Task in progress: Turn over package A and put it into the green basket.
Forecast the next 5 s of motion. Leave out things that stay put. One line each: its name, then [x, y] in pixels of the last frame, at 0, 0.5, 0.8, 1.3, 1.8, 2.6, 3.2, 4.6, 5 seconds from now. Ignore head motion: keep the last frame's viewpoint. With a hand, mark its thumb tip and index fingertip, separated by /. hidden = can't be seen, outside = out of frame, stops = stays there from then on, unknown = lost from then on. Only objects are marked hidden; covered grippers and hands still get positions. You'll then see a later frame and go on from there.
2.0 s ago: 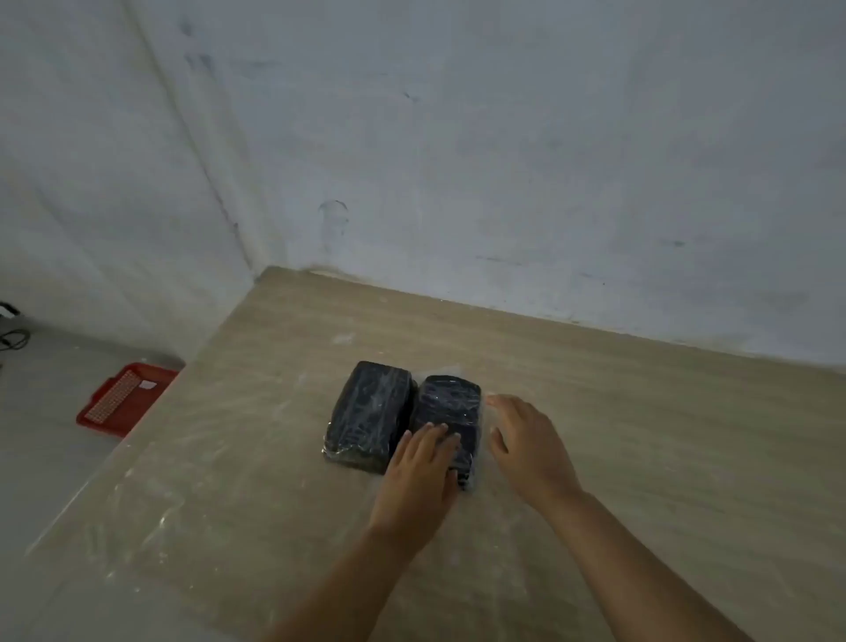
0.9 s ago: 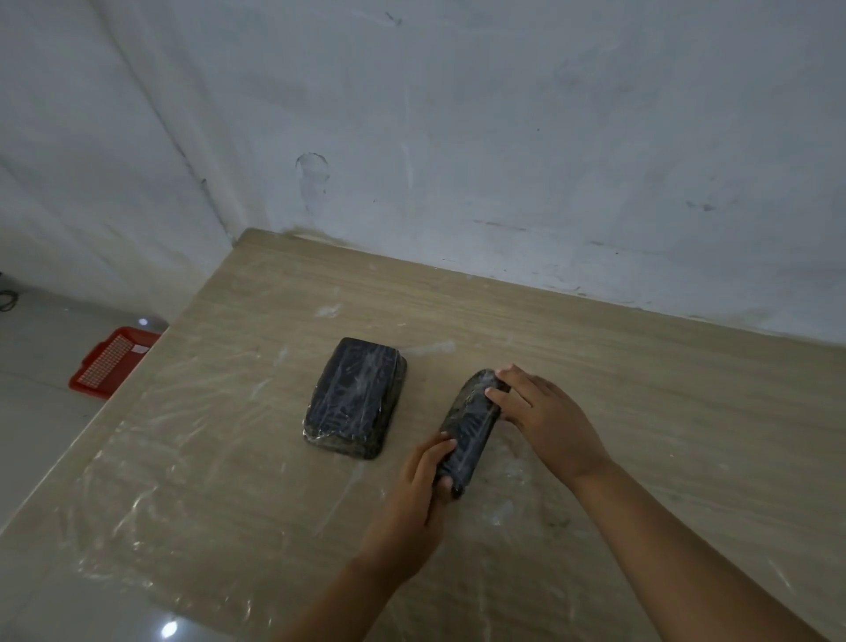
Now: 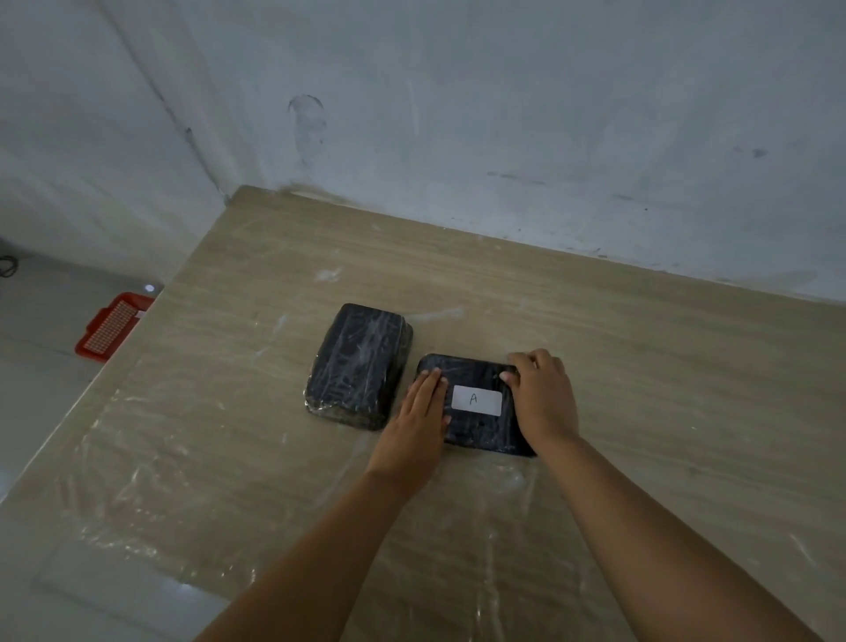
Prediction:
black wrapped package labeled A: [476, 404] [482, 407] [486, 410] [481, 414] [23, 519] outside outside [204, 352] [250, 370]
left hand: [445, 410]/[439, 370] [457, 421]/[441, 371] [471, 453]/[433, 369] [458, 431]/[429, 349] [225, 423]/[191, 309] outside outside [202, 369]/[201, 339] [248, 381]/[248, 356]
right hand: [509, 370]/[512, 361] [510, 429]/[526, 396] [516, 430]/[533, 397] [538, 406]/[574, 366] [351, 415]/[396, 354] [18, 242]/[60, 208] outside [228, 360]/[246, 350] [276, 378]/[288, 367]

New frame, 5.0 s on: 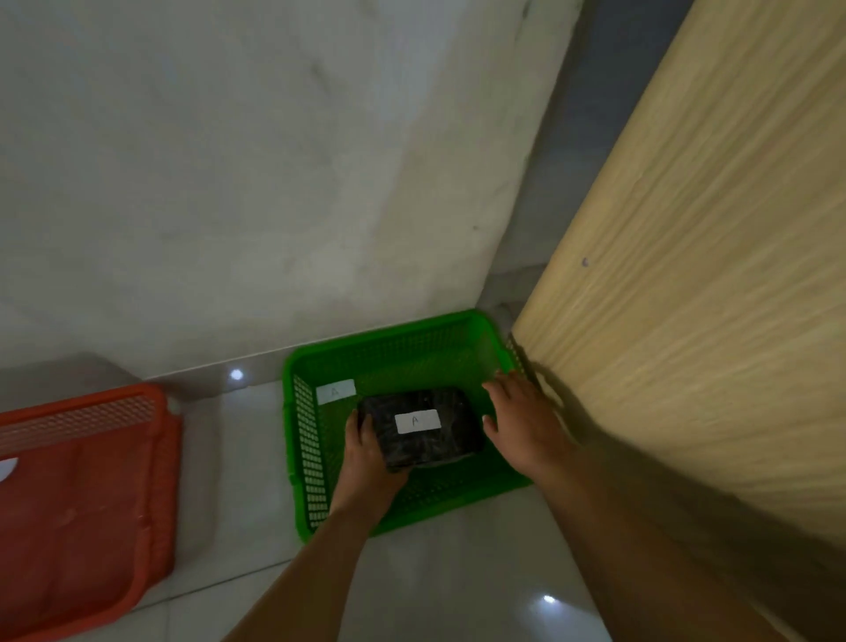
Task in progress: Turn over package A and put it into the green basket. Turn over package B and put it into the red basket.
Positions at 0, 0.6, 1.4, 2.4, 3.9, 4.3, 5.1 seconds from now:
black wrapped package labeled A: [420, 428] [437, 388] [436, 378] stops
left hand: [415, 458]/[369, 408] [432, 424]/[394, 378] [417, 391]/[380, 361] unknown

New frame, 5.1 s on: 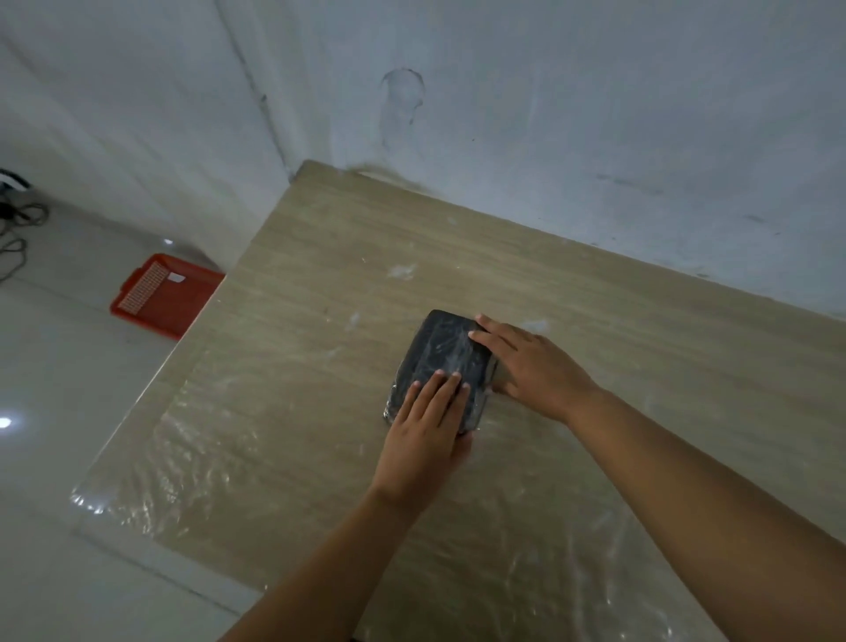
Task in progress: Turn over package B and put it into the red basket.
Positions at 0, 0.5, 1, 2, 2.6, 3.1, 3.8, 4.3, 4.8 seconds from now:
black wrapped package labeled B: [440, 373] [467, 366] [434, 345] [440, 329] [430, 333] [378, 344] [184, 338] [45, 285] [14, 184]
left hand: [471, 432]/[462, 387] [443, 382]/[447, 350] [381, 361]/[394, 316] [409, 351]/[395, 282] [382, 360]/[378, 294] [274, 417]/[269, 323] outside outside outside
right hand: [489, 384]/[469, 326] [501, 364]/[482, 319] [455, 337]/[462, 309] [472, 311]/[485, 295] [458, 360]/[471, 348] [378, 442]/[402, 408] [13, 476]/[70, 426] outside outside

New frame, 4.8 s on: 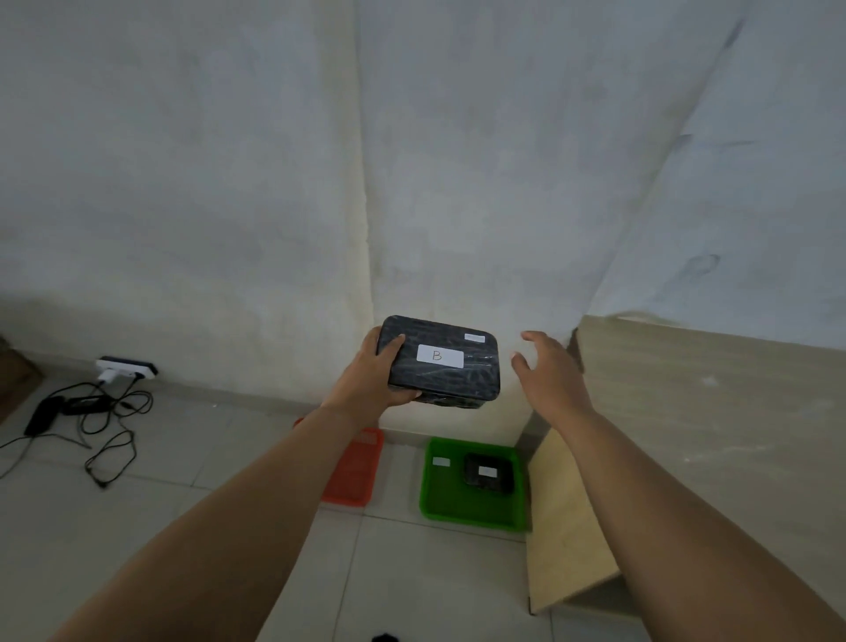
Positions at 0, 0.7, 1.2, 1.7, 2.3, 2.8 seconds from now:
black wrapped package labeled B: [439, 361] [309, 328] [296, 387] [331, 460] [346, 458] [353, 451]
left hand: [418, 392]/[399, 331] [289, 345]/[287, 307] [279, 403]/[275, 376] [321, 473]/[316, 449] [337, 472]/[333, 448] [345, 470]/[340, 441]
right hand: [516, 350]/[522, 331] [361, 326]/[377, 316] [333, 390]/[346, 383] [353, 457]/[359, 451] [363, 462]/[368, 455] [363, 464]/[368, 455]

